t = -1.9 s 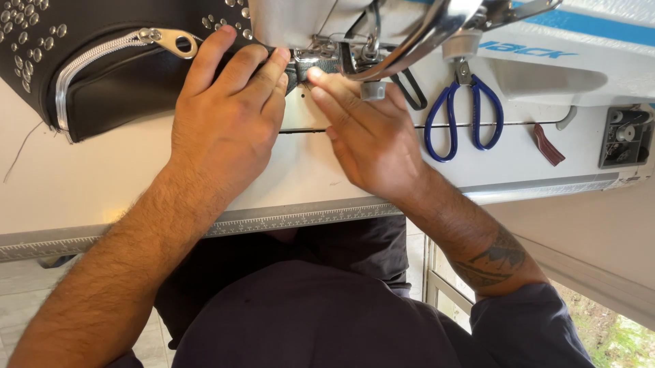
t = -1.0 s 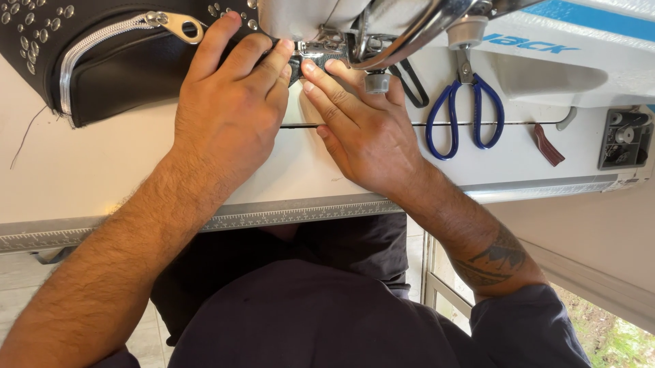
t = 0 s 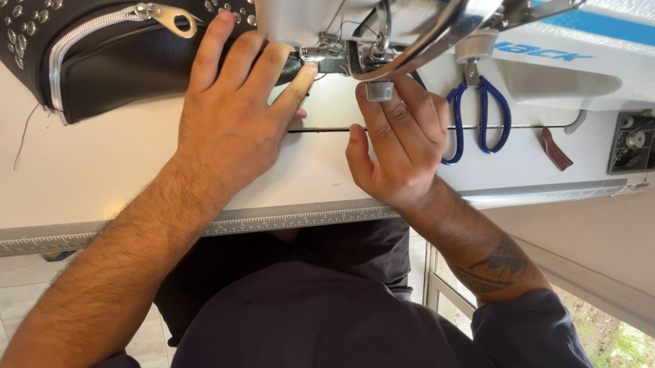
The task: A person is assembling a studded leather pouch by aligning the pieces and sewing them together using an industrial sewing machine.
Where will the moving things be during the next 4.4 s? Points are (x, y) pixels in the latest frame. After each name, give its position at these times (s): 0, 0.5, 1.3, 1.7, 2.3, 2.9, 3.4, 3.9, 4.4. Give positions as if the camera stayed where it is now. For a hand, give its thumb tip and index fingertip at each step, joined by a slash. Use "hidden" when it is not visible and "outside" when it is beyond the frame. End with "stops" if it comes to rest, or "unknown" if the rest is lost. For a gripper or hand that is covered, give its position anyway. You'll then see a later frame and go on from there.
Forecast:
left hand: (296, 87)/(304, 67) (302, 98)/(306, 68) (303, 96)/(304, 64) (302, 100)/(304, 62) (303, 98)/(303, 66) (302, 99)/(303, 67) stops
right hand: (358, 126)/(359, 87) (354, 123)/(359, 86) (353, 123)/(360, 87) (349, 120)/(358, 80) (349, 118)/(358, 79) (347, 118)/(355, 79) (347, 118)/(355, 78) (350, 121)/(357, 86) (363, 129)/(380, 94)

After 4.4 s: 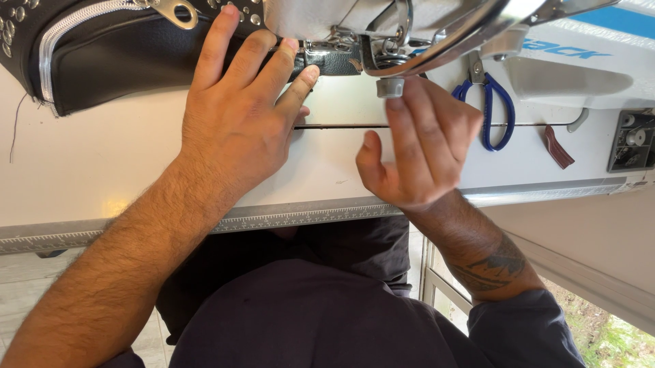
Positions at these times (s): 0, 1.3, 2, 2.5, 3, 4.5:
left hand: (306, 99)/(312, 70) (307, 100)/(313, 65) (307, 97)/(313, 59) (308, 91)/(295, 60) (303, 89)/(297, 60) (295, 77)/(291, 49)
right hand: (373, 130)/(392, 94) (388, 131)/(413, 98) (379, 125)/(382, 97) (377, 122)/(381, 93) (369, 119)/(378, 83) (364, 113)/(373, 76)

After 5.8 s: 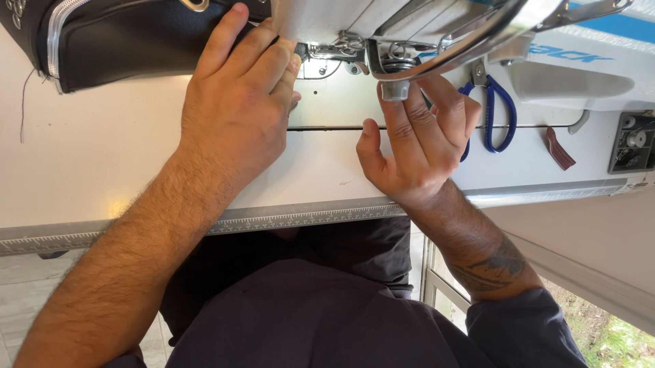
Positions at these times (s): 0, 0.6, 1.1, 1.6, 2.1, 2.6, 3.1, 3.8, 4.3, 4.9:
studded black leather pouch: (125, 27) (125, 25) (122, 19) (132, 14) outside (170, 12) (115, 132) (57, 212) (73, 223) (81, 228)
black thread snips: (423, 88) (423, 88) (423, 88) (423, 88) (423, 88) (423, 88) (423, 88) (413, 85) (218, 223) (199, 210)
left hand: (297, 88)/(295, 56) (298, 78)/(292, 49) (295, 76)/(292, 51) (296, 79)/(295, 54) (278, 51)/(292, 27) outside (66, 44)/(40, 46) outside outside outside
right hand: (373, 121)/(383, 85) (374, 118)/(382, 91) (368, 114)/(378, 76) (400, 159)/(406, 131) outside outside outside (403, 100)/(422, 97) (204, 187)/(176, 240) (169, 175)/(179, 218)

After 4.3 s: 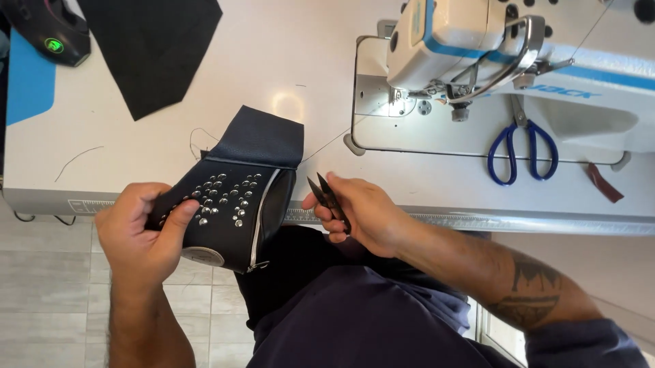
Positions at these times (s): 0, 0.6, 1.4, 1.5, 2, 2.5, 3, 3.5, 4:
studded black leather pouch: (230, 199) (232, 205) (268, 172) (288, 179) (309, 190) (328, 188) stops
black thread snips: (331, 201) (321, 189) (393, 176) (397, 179) (415, 197) (430, 147) (417, 140) (406, 136) (444, 147)
left hand: (192, 199)/(173, 200) (197, 203)/(178, 206) (317, 149)/(335, 124) (357, 167)/(360, 149) (388, 172)/(395, 168) (402, 138)/(404, 138) (399, 129)/(400, 130) (398, 124)/(397, 128) (380, 108)/(390, 106)
right hand: (328, 173)/(305, 207) (309, 164)/(313, 190) (363, 181)/(369, 181) (365, 182)/(370, 178) (391, 201)/(394, 196) (433, 142)/(422, 148) (398, 139)/(412, 153) (389, 143)/(402, 149) (418, 150)/(427, 149)

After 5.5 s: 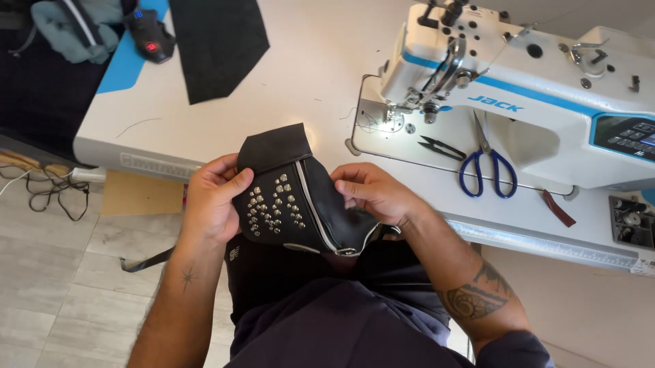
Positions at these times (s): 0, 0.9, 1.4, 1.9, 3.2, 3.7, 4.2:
studded black leather pouch: (297, 204) (272, 214) (250, 180) (241, 161) (267, 146) stops
left hand: (253, 169)/(249, 154) (222, 191)/(219, 179) (159, 155)/(160, 151) (163, 149)/(153, 139) (198, 72)/(194, 43) (227, 60)/(224, 16) (252, 48)/outside
right hand: (336, 181)/(329, 184) (292, 194)/(260, 171) (331, 158)/(314, 143) (321, 133)/(315, 116) (382, 166)/(377, 159) (385, 166)/(381, 164) (390, 167)/(386, 165)

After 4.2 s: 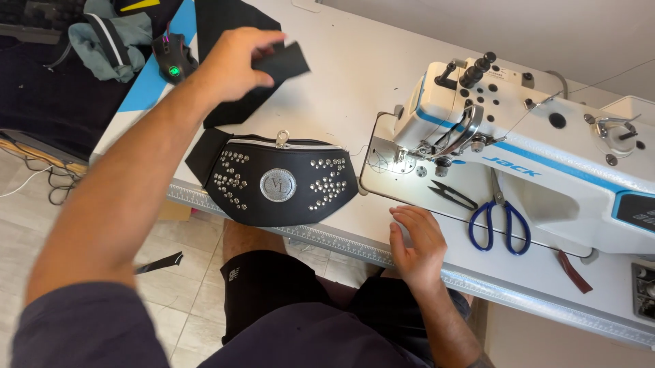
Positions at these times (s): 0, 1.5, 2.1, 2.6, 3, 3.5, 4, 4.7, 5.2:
studded black leather pouch: (276, 178) (283, 185) (291, 196) (289, 196) (295, 197) (298, 198) (311, 197) (317, 175) (320, 171)
small black leather piece: (281, 64) (393, 233) (366, 220) (347, 205) (353, 200) (357, 205) (371, 202) (387, 190) (388, 193)
left hand: (270, 85)/(284, 35) (344, 161)/(342, 144) (353, 197)/(361, 172) (345, 181)/(365, 173) (372, 175)/(374, 177) (360, 192)/(373, 181) (383, 187)/(391, 169) (369, 240)/(385, 197) (382, 232)/(376, 190)
right hand: (395, 220)/(392, 217) (391, 234)/(401, 229) (371, 223)/(382, 216) (349, 198)/(360, 205) (353, 190)/(365, 203) (369, 221)/(380, 215) (378, 220)/(377, 217) (394, 203)/(395, 202) (405, 204)/(403, 192)

